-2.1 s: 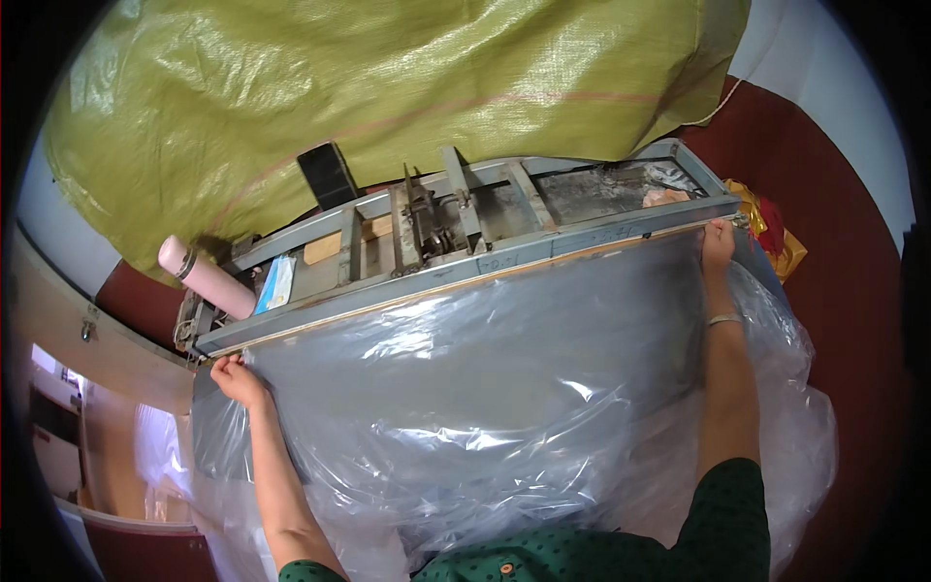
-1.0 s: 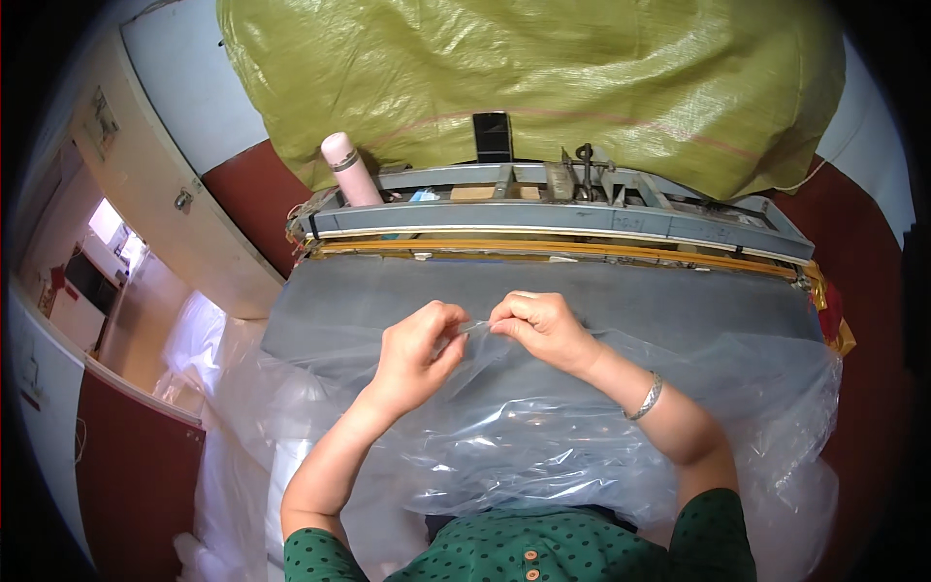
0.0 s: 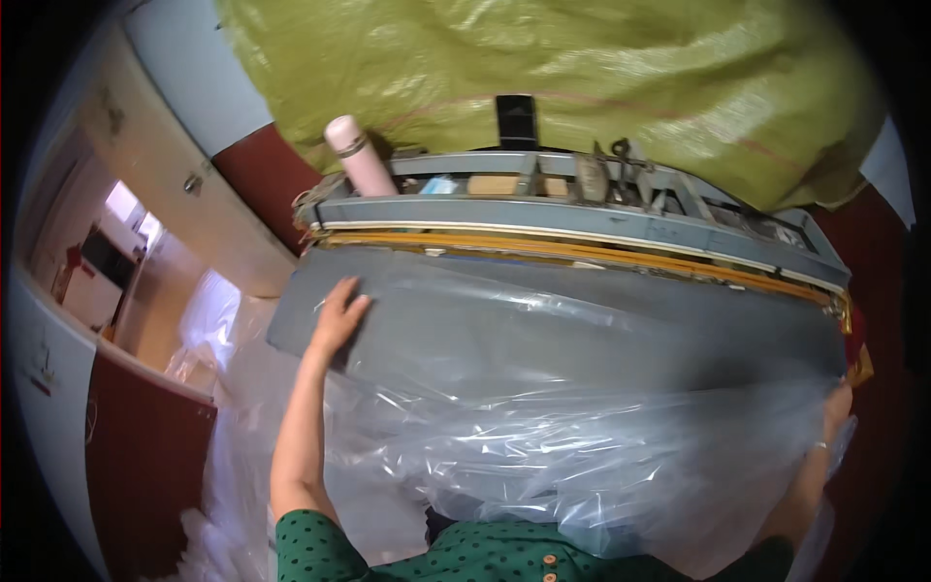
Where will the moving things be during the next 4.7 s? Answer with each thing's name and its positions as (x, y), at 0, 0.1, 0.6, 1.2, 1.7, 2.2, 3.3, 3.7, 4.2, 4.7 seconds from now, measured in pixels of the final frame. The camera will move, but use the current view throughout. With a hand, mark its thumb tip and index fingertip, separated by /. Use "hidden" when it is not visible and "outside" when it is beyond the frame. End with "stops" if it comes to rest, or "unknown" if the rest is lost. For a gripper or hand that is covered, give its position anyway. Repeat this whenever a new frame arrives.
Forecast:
clear plastic sheet: (560, 407) (585, 414) (643, 432) (625, 436) (572, 428) (570, 414) (593, 406) (606, 380) (614, 365) (599, 368)
left hand: (364, 299)/(357, 280) (381, 280)/(368, 265) (747, 468)/(766, 427) (407, 477)/(424, 455) (397, 473)/(413, 443) (432, 374)/(438, 333) (496, 273)/(489, 273) (385, 249)/(385, 255) (387, 233)/(386, 241) (389, 244)/(386, 243)
right hand: (843, 378)/(841, 382) (853, 390)/(853, 391) (853, 371)/(849, 381) (851, 369)/(848, 371) (854, 367)/(857, 367) (857, 372)/(858, 372) (875, 391)/(870, 397) (821, 307)/(818, 315) (819, 295)/(822, 303) (830, 299)/(835, 297)

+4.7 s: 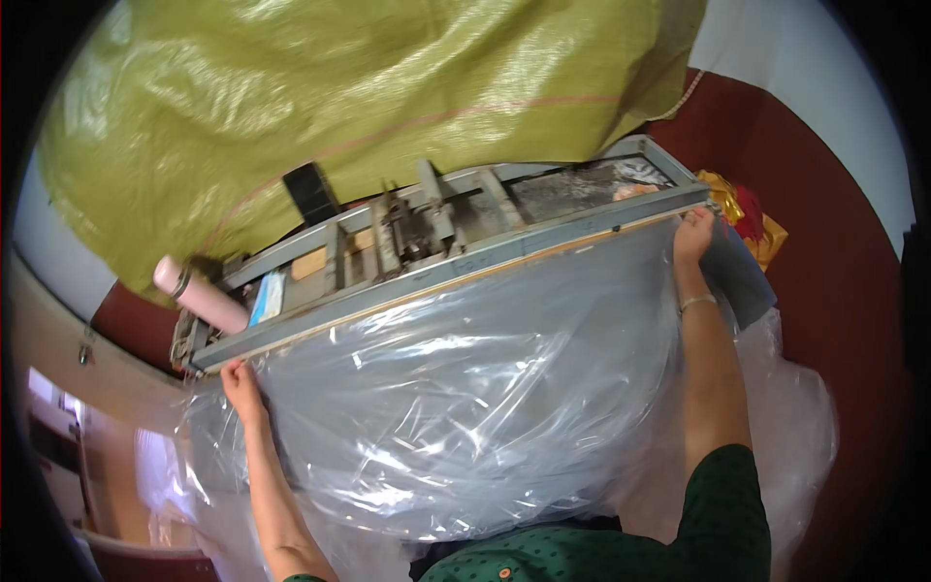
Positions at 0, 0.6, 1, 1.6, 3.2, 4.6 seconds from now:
clear plastic sheet: (465, 400) (425, 447) (461, 450) (490, 444) (476, 405) (471, 436)
left hand: (241, 365)/(239, 365) (248, 460)/(234, 457) (323, 442)/(287, 412) (377, 440)/(353, 389) (241, 354)/(243, 362) (438, 421)/(407, 376)
right hand: (688, 208)/(693, 204) (562, 304)/(572, 304) (698, 324)/(708, 324) (753, 370)/(762, 371) (664, 210)/(669, 215) (586, 329)/(594, 323)

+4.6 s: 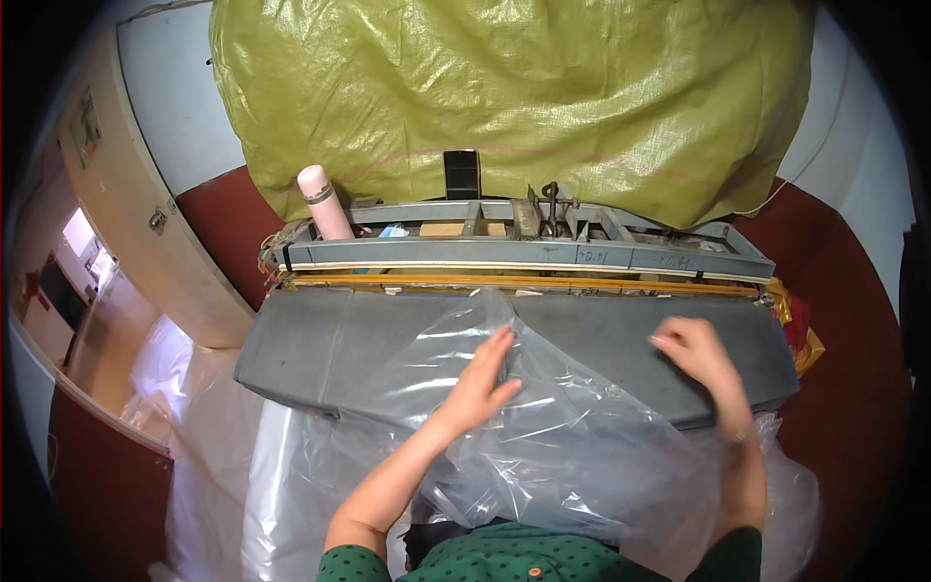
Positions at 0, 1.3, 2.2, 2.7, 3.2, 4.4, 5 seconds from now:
clear plastic sheet: (524, 422) (495, 422) (502, 394) (707, 444) stops
clear plastic sheet: hidden (242, 456) (266, 461) (274, 472) (239, 488) (260, 500) (192, 366)
left hand: (518, 385)/(512, 335) (327, 354)/(312, 326) (288, 433)/(285, 425) (236, 519)/(234, 517) (306, 555)/(304, 553) (183, 519)/(181, 500) unknown
right hand: (659, 342)/(664, 341) (777, 336)/(779, 340) (778, 265)/(777, 263) (496, 294)/(496, 284) (303, 477)/(281, 459) (403, 478)/(392, 475) (424, 84)/(425, 78)

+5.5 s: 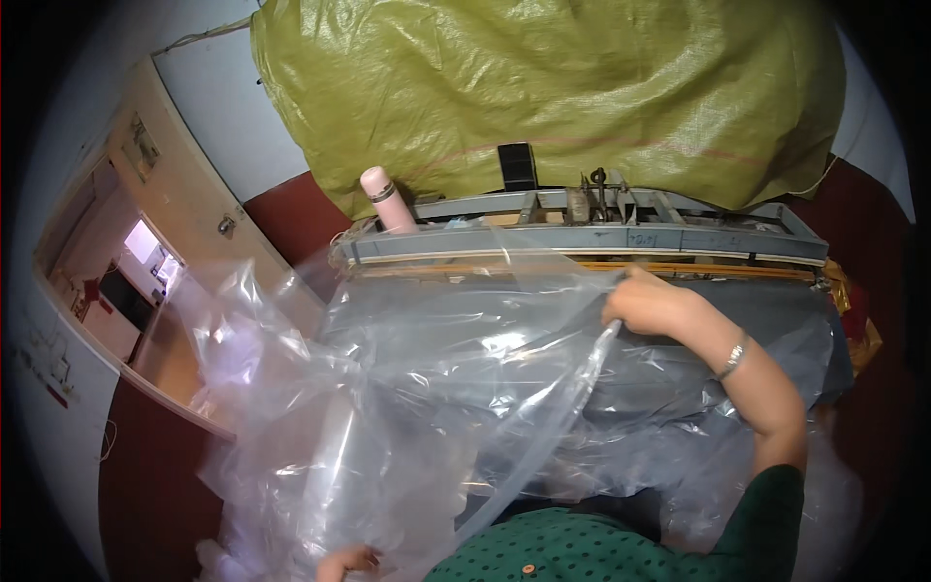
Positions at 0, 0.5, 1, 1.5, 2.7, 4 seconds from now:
clear plastic sheet: (400, 386) (550, 388) (617, 369) (632, 385) (545, 385) (591, 375)
left hand: (381, 554)/(376, 545) (630, 335)/(652, 315) (660, 275)/(664, 280) (560, 342)/(560, 345) (268, 289)/(261, 283) (410, 278)/(414, 282)
right hand: (629, 319)/(616, 327) (701, 383)/(681, 380) (728, 294)/(730, 287) (765, 313)/(766, 317) (824, 311)/(829, 309) (845, 299)/(842, 298)

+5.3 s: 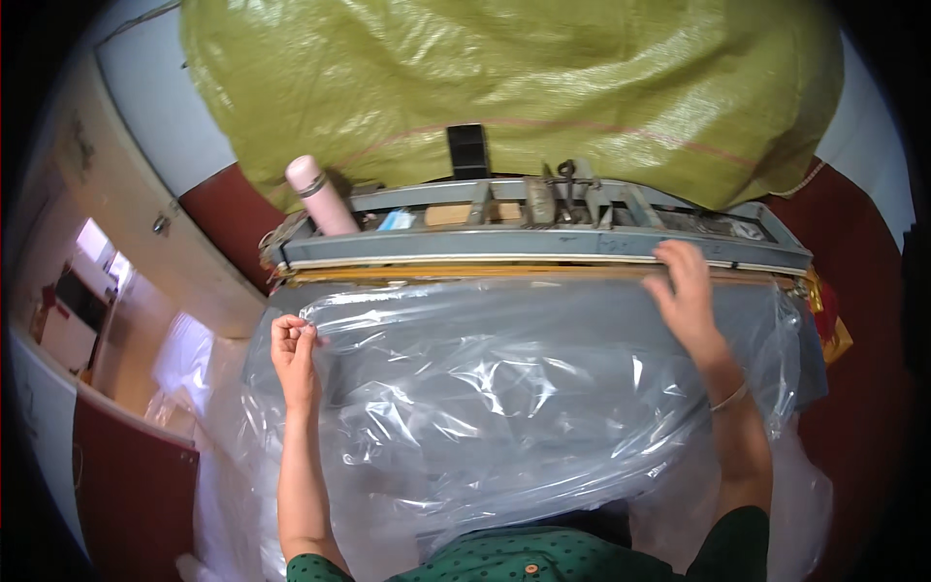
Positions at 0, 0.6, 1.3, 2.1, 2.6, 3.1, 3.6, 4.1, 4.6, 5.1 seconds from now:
clear plastic sheet: (502, 400) (537, 433) (548, 409) (548, 397) (575, 420) (618, 427) (519, 394) (580, 444) (552, 469) (563, 474)
left hand: (314, 323)/(306, 320) (404, 404)/(383, 364) (358, 295)/(357, 298) (317, 283)/(316, 284) (272, 398)/(269, 395) (511, 518)/(516, 508) (213, 376)/(210, 366) (627, 277)/(612, 274) (582, 324)/(568, 320) (445, 545)/(448, 535)
right hand: (673, 267)/(676, 259) (781, 352)/(788, 362) (791, 333)/(791, 341) (768, 284)/(772, 282) (833, 384)/(848, 387) (811, 313)/(811, 304) (671, 280)/(647, 283) (718, 395)/(715, 347) (606, 281)/(600, 262) (838, 425)/(834, 417)

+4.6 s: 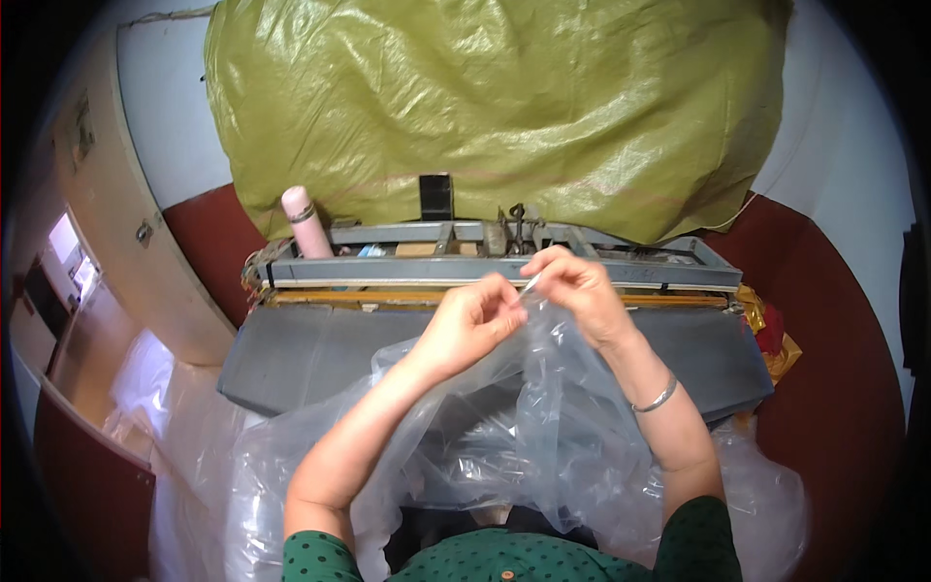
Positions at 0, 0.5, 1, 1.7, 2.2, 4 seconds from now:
clear plastic sheet: (509, 436) (520, 485) (436, 466) (546, 424) (553, 425) (489, 436)
left hand: (524, 314)/(513, 313) (414, 548)/(415, 539) (128, 334)/(125, 332) (275, 313)/(269, 303) (649, 491)/(646, 479) (281, 353)/(287, 338)
right hand: (541, 284)/(536, 271) (791, 419)/(786, 414) (774, 370)/(769, 378) (753, 353)/(753, 360) (748, 348)/(750, 357) (756, 349)/(757, 356)

